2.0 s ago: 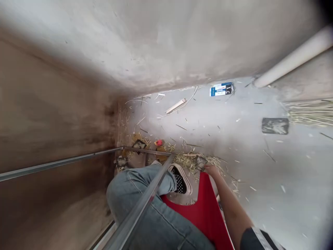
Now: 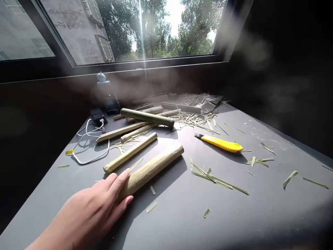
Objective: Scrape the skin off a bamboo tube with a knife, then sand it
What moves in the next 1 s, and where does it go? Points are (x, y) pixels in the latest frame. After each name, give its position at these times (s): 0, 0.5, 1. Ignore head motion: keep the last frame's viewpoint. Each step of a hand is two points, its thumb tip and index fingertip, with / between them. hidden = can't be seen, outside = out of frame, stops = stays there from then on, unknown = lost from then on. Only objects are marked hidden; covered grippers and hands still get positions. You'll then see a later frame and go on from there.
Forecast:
thick peeled bamboo tube: (147, 173) (157, 165) (164, 166)
left hand: (126, 193)/(128, 174) (142, 184)/(146, 164) (156, 185)/(158, 170)

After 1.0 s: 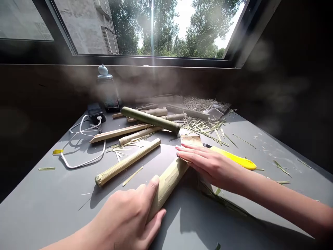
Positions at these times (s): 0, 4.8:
thick peeled bamboo tube: (168, 182) (162, 169)
left hand: (157, 207)/(160, 186) (147, 200)/(145, 179)

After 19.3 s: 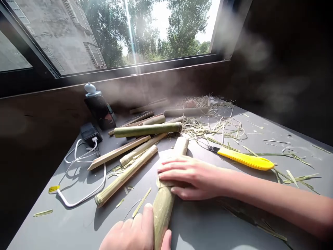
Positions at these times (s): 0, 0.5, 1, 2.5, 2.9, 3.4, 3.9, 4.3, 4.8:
thick peeled bamboo tube: hidden hidden (179, 170) (170, 191) (175, 177) (169, 193) (168, 192) (168, 197) (168, 193)
piece of sandpaper: (164, 181) (184, 140) (156, 210) (167, 169) (156, 210) (168, 166) (168, 166) (171, 160) (173, 155)
right hand: (173, 197)/(159, 185) (193, 145)/(178, 140) (173, 198)/(157, 192) (174, 177)/(164, 176) (174, 202)/(156, 195) (176, 169)/(165, 167) (175, 173)/(165, 171) (190, 167)/(172, 162) (184, 160)/(174, 152)

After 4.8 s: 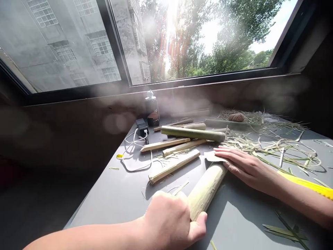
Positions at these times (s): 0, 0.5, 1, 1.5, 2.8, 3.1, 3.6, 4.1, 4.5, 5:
thick peeled bamboo tube: (207, 186) (209, 185) (201, 190) (206, 184) (207, 180) (207, 179) (202, 184) (204, 181) (204, 178) (198, 186)
piece of sandpaper: (213, 157) (216, 152) (198, 176) (216, 151) (218, 147) (219, 147) (201, 168) (212, 151) (216, 148) (193, 176)
left hand: (198, 218)/(178, 214) (196, 213)/(178, 213) (192, 213)/(183, 203) (191, 211)/(180, 206) (193, 206)/(178, 212) (191, 202)/(178, 204) (191, 203)/(182, 205) (191, 205)/(183, 198) (190, 200)/(180, 200) (186, 195)/(178, 200)
right hand: (226, 165)/(215, 155) (227, 159)/(217, 154) (214, 179)/(203, 172) (221, 165)/(209, 162) (222, 166)/(207, 163) (223, 162)/(211, 159) (220, 168)/(207, 163) (222, 166)/(207, 162) (223, 161)/(209, 157) (216, 175)/(202, 168)

